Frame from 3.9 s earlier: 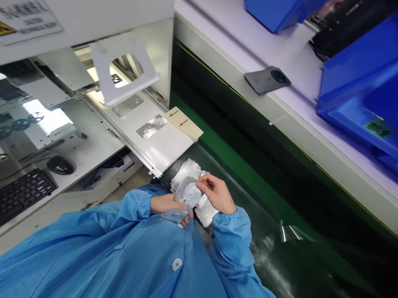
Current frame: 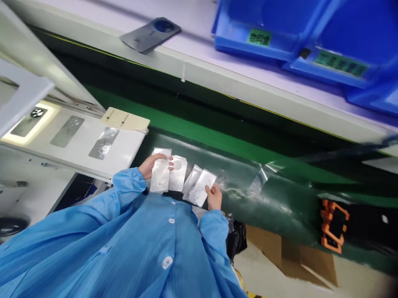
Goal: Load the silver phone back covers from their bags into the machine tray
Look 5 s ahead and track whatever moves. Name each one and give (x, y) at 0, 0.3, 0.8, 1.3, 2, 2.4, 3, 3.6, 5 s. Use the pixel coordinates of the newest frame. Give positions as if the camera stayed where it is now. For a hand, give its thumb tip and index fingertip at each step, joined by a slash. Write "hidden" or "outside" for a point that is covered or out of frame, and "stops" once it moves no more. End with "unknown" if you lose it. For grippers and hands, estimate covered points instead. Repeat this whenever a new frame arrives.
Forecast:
silver phone back cover: (202, 188) (152, 182) (127, 185) (123, 145) (119, 144) (117, 143) (107, 143) stops
silver phone back cover: (160, 171) (142, 176) (107, 186) (68, 197) (58, 191) (64, 187) (83, 187) (152, 170) hidden
clear plastic bags: (160, 175) (150, 189) (125, 195) (69, 204) (59, 197) (64, 193) (84, 196) (111, 198) (214, 225)
left hand: (167, 156)/(174, 154) (159, 168)/(168, 166) (131, 186)/(142, 183) (71, 190)/(88, 182) (63, 183)/(76, 177) (66, 179)/(83, 173) (89, 193)/(103, 189) (115, 195)/(128, 183) (208, 169)/(207, 165)
right hand: (204, 183)/(206, 184) (161, 182)/(167, 179) (124, 168)/(130, 168) (119, 125)/(126, 127) (108, 155)/(114, 145) (107, 156)/(112, 145) (79, 162)/(89, 168) (158, 156)/(158, 155) (220, 207)/(219, 214)

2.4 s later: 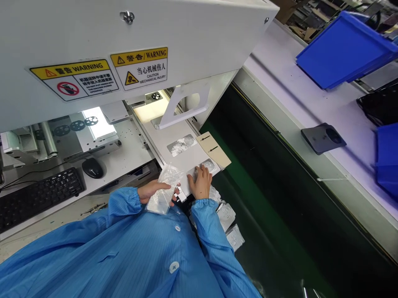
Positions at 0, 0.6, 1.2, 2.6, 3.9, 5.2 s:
silver phone back cover: (202, 169) (185, 145) stops
silver phone back cover: (164, 189) (184, 207) (207, 207) hidden hidden hidden
clear plastic bags: (162, 195) (179, 214) (182, 222) outside hidden hidden
silver phone back cover: hidden hidden hidden hidden (227, 249) (203, 169)
silver phone back cover: hidden hidden hidden (257, 259) hidden (162, 192)
clear plastic bags: hidden hidden hidden (254, 262) (218, 256) (160, 197)
left hand: (173, 187)/(179, 185) (187, 218)/(192, 218) (192, 226)/(194, 214) (266, 257)/(262, 249) (233, 257)/(235, 264) (171, 190)/(176, 191)
right hand: (190, 175)/(196, 167) (197, 187)/(193, 191) (220, 201)/(219, 199) outside (240, 233)/(235, 236) (191, 174)/(199, 166)

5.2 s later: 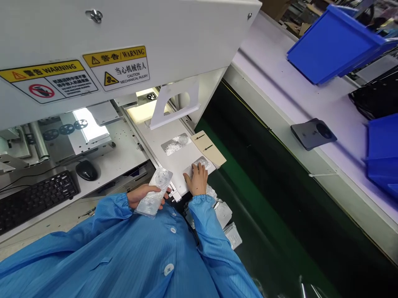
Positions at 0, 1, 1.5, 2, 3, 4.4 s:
silver phone back cover: (197, 167) (178, 144) stops
silver phone back cover: (155, 191) (204, 202) (210, 208) hidden hidden hidden
clear plastic bags: (152, 197) (174, 212) (196, 246) (212, 296) hidden hidden
silver phone back cover: hidden hidden hidden hidden (234, 247) (196, 172)
silver phone back cover: hidden hidden hidden hidden (239, 229) (150, 205)
clear plastic bags: hidden hidden hidden hidden (237, 236) (149, 213)
left hand: (163, 190)/(169, 190) (184, 216)/(186, 216) (209, 248)/(213, 236) (238, 249)/(243, 241) (249, 220)/(251, 216) (158, 206)/(164, 201)
right hand: (186, 173)/(193, 164) (220, 191)/(218, 192) (205, 241)/(202, 240) outside (241, 249)/(241, 253) (208, 164)/(211, 160)

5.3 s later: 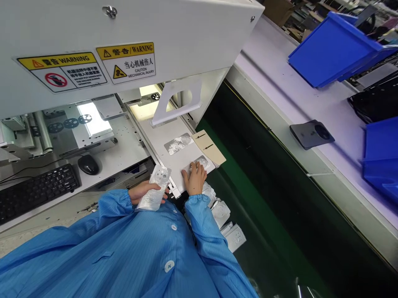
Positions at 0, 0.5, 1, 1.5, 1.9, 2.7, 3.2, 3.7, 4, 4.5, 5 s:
silver phone back cover: (198, 166) (181, 145) stops
silver phone back cover: (155, 187) (207, 198) (209, 204) hidden hidden hidden hidden hidden hidden hidden hidden
clear plastic bags: (152, 194) (169, 213) (193, 235) hidden hidden hidden hidden hidden hidden hidden hidden
silver phone back cover: hidden hidden hidden hidden hidden (250, 275) (232, 274) (203, 243) (190, 172) (194, 167) (196, 165)
silver phone back cover: hidden hidden hidden hidden (240, 246) (227, 246) (202, 234) (172, 218) (150, 208) (150, 190) (175, 195)
clear plastic bags: hidden hidden hidden hidden (244, 256) (230, 256) (224, 275) (197, 254) (148, 218) (147, 196) (167, 202)
left hand: (164, 188)/(168, 185) (181, 216)/(185, 212) (206, 239)/(206, 225) (242, 247)/(246, 236) (256, 253)/(253, 244) (254, 251)/(255, 250) (259, 266)/(255, 266) (206, 254)/(213, 254) (157, 209)/(166, 204) (156, 188)/(163, 186) (176, 204)/(180, 201)
right hand: (185, 170)/(192, 163) (222, 188)/(218, 189) (208, 232)/(205, 223) unknown

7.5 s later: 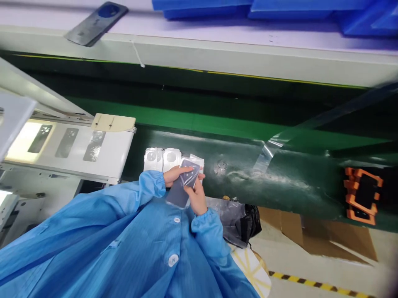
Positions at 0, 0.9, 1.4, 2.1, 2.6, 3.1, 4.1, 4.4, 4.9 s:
silver phone back cover: (183, 183) (92, 160) (104, 154) (102, 148) (102, 147) (95, 148) stops
silver phone back cover: hidden (129, 193) (100, 198) (102, 192) (101, 192) (110, 180) (150, 165) stops
clear plastic bags: (181, 190) (94, 205) (68, 209) (70, 202) (71, 202) (70, 193) (167, 199) hidden hidden
left hand: (193, 168)/(198, 171) (96, 195)/(109, 191) (67, 201)/(83, 190) (70, 193)/(84, 185) (71, 192)/(84, 185) (70, 189)/(86, 182) (142, 197)/(152, 185) (147, 193)/(152, 191) (128, 205)/(133, 204)
right hand: (187, 185)/(186, 176) (112, 138)/(117, 135) (97, 138)/(105, 138) (104, 156)/(105, 148) (101, 155)/(104, 147) (68, 163)/(76, 165) (167, 199)/(169, 202) unknown

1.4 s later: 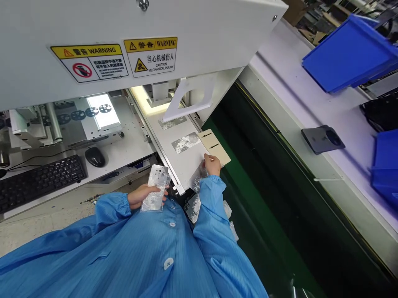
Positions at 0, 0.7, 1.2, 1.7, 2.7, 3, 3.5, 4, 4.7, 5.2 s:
silver phone back cover: (200, 172) (202, 166) (200, 163) (197, 160) stops
silver phone back cover: (155, 187) (159, 184) (159, 183) (177, 187) (202, 199) stops
clear plastic bags: (154, 194) (158, 189) (157, 188) (174, 192) (196, 249) hidden hidden hidden hidden hidden
bagged silver phone back cover: hidden hidden hidden hidden hidden hidden (223, 241) (226, 245) (186, 237) (192, 246)
left hand: (163, 191)/(168, 186) (168, 186)/(172, 183) (167, 184)/(171, 181) (182, 194)/(187, 193) (204, 246)/(206, 234) (209, 247)/(204, 241) (181, 232)/(177, 228) (156, 215)/(155, 213) (199, 227)/(203, 224) (201, 248)/(207, 244)
right hand: (206, 156)/(206, 157) (194, 169)/(198, 162) (193, 166)/(197, 160) (193, 170)/(190, 170) (197, 250)/(195, 254) unknown

